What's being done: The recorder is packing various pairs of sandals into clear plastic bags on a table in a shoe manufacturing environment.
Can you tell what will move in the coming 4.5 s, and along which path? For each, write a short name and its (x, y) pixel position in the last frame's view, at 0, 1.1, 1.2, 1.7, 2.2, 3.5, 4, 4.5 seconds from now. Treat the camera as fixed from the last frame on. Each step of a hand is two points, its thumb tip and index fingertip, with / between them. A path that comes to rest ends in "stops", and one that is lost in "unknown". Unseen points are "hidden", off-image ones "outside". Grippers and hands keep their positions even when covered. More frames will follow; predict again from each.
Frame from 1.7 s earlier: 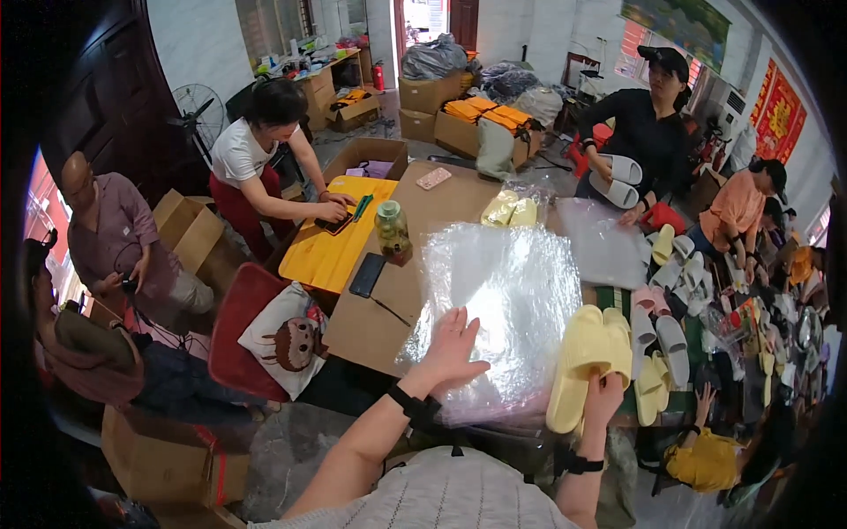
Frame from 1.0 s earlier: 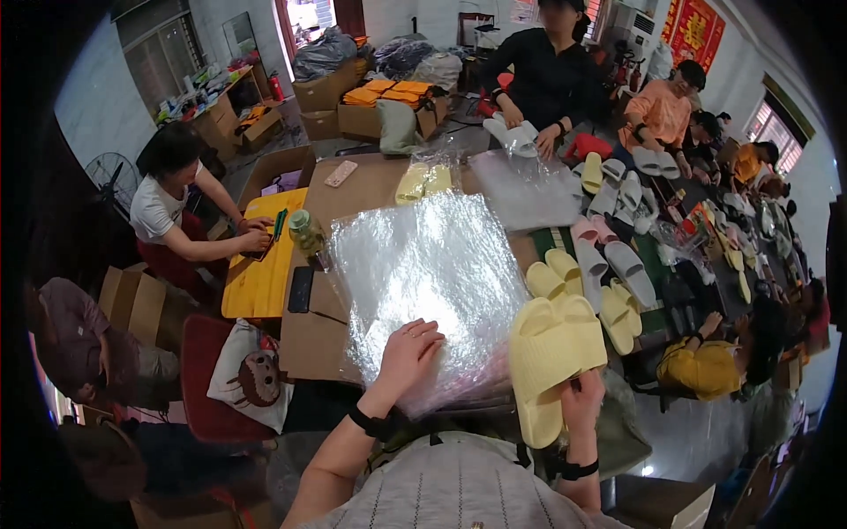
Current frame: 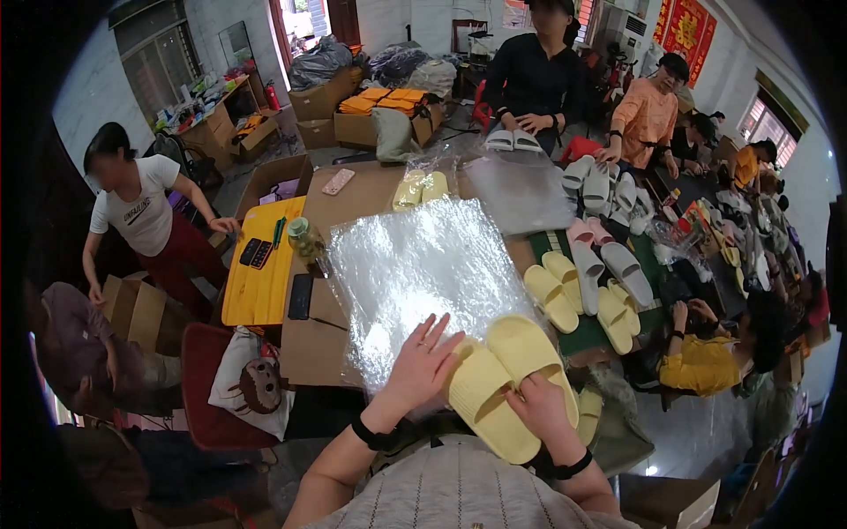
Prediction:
pair of yellow sandals: (511, 384) (450, 303) (446, 306) (446, 306) (446, 306) (446, 296) (450, 295) (462, 295)
clear plastic bag: (426, 298) (433, 298) (433, 299) (433, 299) (433, 299) (436, 284) (442, 285) (452, 291)
left hand: (453, 357)/(460, 334) (420, 352)/(415, 318) (416, 344)/(410, 312) (396, 336)/(388, 314) (399, 335)/(385, 309) (432, 335)/(405, 310) (429, 337)/(403, 310) (432, 344)/(404, 316)
right hand: (506, 392)/(519, 392) (482, 383)/(481, 377) (484, 355)/(485, 350) (492, 343)/(501, 331) (680, 455)/(687, 455) (451, 300)/(470, 296) (455, 296)/(469, 297) (463, 296)/(478, 297)

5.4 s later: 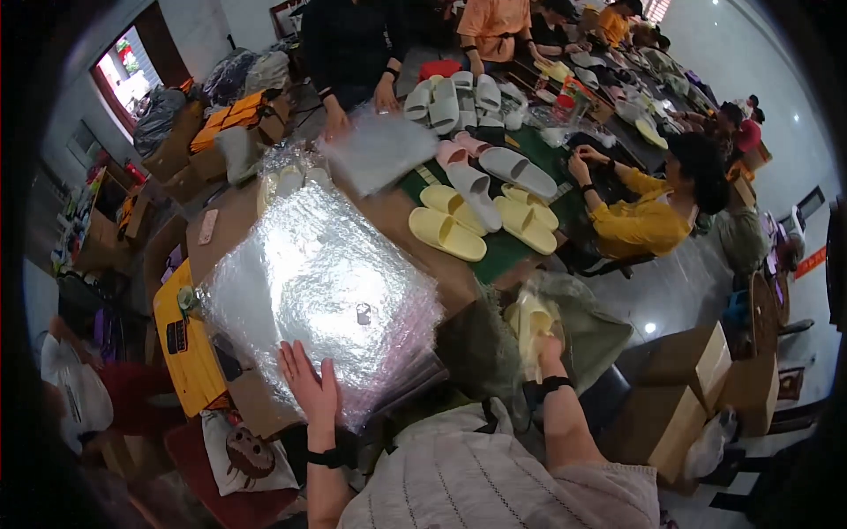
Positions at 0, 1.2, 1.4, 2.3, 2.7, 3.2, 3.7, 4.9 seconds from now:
pair of yellow sandals: (449, 222) (441, 224) (455, 215) (454, 195) (332, 338) (350, 321) stops
left hand: (327, 362)/(296, 343) (321, 374)/(288, 355) (340, 356)/(306, 339) (336, 353)/(303, 340) (338, 347)/(305, 332) stops
right hand: (536, 330)/(538, 339) (446, 242)/(444, 229) (445, 218)/(446, 213) (428, 238)/(431, 238) (374, 302)/(375, 289) (374, 300)/(372, 280) (373, 291)/(377, 270) (373, 292)/(374, 270)

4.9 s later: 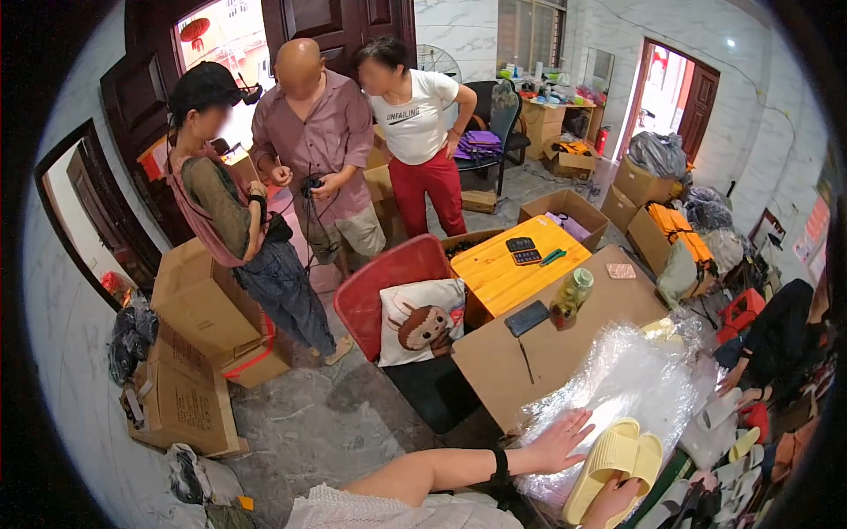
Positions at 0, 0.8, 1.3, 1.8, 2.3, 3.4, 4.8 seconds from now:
pair of yellow sandals: (615, 466) (614, 468) (615, 467) (621, 503) (623, 496) (629, 501) (604, 479)
right hand: (622, 472)/(637, 468) (622, 471)/(639, 467) (622, 475)/(637, 471) (623, 518)/(628, 521) (629, 509)/(638, 503) (635, 514)/(635, 518) (608, 491)/(616, 488)

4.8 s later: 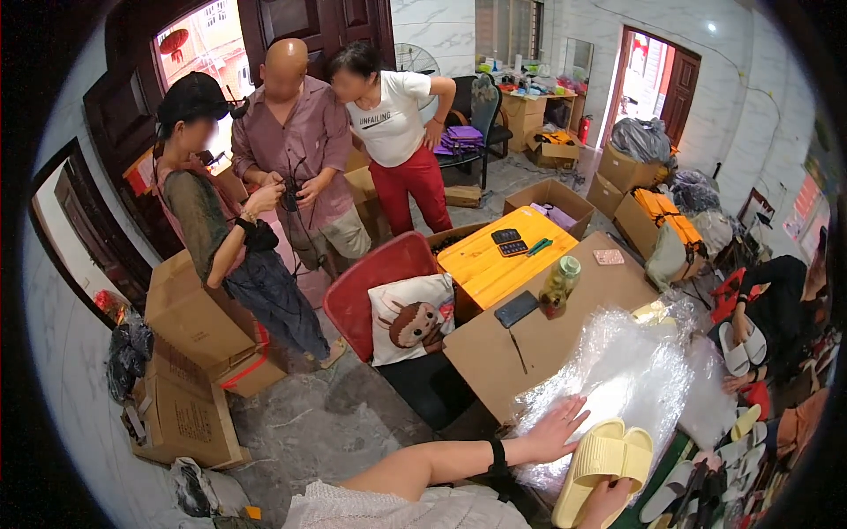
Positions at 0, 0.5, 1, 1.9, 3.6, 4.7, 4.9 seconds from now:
pair of yellow sandals: (605, 466) (606, 468) (612, 488) (608, 500) (631, 429) (615, 424) (624, 438)
clear plastic bag: (609, 397) (609, 397) (609, 397) (609, 397) (634, 433) (610, 423) (619, 435)
right hand: (610, 477)/(618, 473) (610, 479)/(618, 472) (617, 501)/(630, 494) (616, 509)/(628, 501) (630, 440)/(631, 444) (619, 423)/(627, 431) (631, 438)/(633, 446)

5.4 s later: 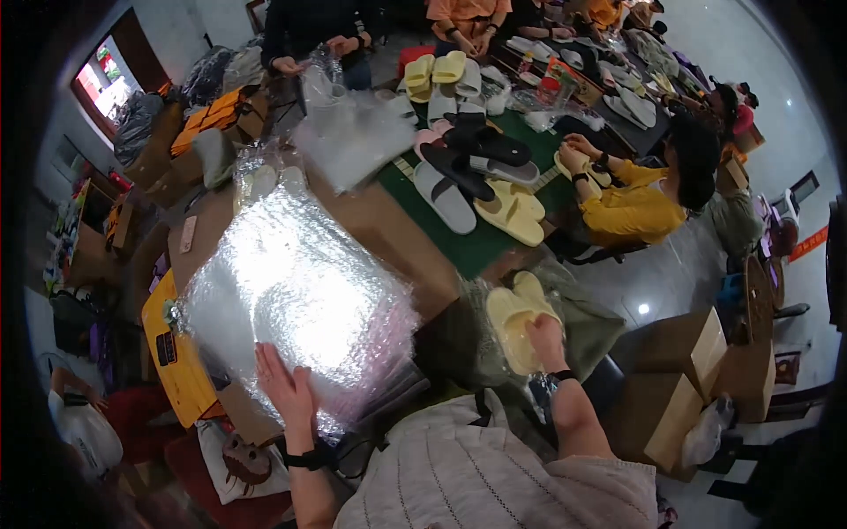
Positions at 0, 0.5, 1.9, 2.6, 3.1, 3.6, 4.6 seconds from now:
pair of yellow sandals: (524, 320) (520, 310) hidden (487, 367) stops
pair of black sandals: (474, 155) (474, 155) (318, 194) (289, 302) (292, 296) (331, 290) (441, 308)
right hand: (528, 323)/(536, 326) (536, 293)/(542, 290) (414, 222)/(409, 202) (331, 338)/(333, 304) (282, 316)/(289, 290) (322, 300)/(338, 292) (464, 323)/(476, 322)

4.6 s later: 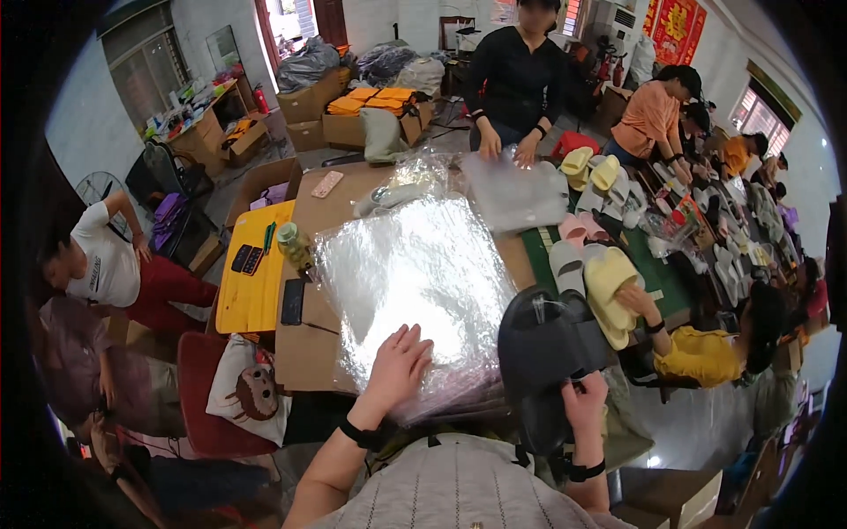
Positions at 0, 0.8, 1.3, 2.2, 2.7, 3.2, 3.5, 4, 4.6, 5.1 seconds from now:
pair of black sandals: (551, 357) (511, 382) (510, 370) (488, 372) (449, 311) (441, 296) (438, 300) (440, 303) (451, 300) (442, 284)
clear plastic bag: (413, 299) (412, 298) (410, 302) (427, 301) (421, 303) (407, 308) (415, 302) (423, 301) (435, 299) (427, 289)
left hand: (428, 365)/(429, 340) (418, 332)/(428, 324) (423, 349)/(432, 333) (463, 385)/(482, 369) (476, 410)/(499, 396) (465, 385)/(472, 361) (437, 345)/(428, 317) (431, 358)/(422, 324) (441, 356)/(424, 314) (436, 347)/(415, 306)
right hand: (565, 375)/(572, 379) (524, 409)/(535, 405) (511, 398)/(525, 399) (488, 387)/(501, 385) (472, 337)/(475, 341) (484, 365)/(482, 352) (516, 416)/(513, 407) (433, 451)/(433, 441) (459, 311)/(480, 302) (452, 285)/(480, 281)

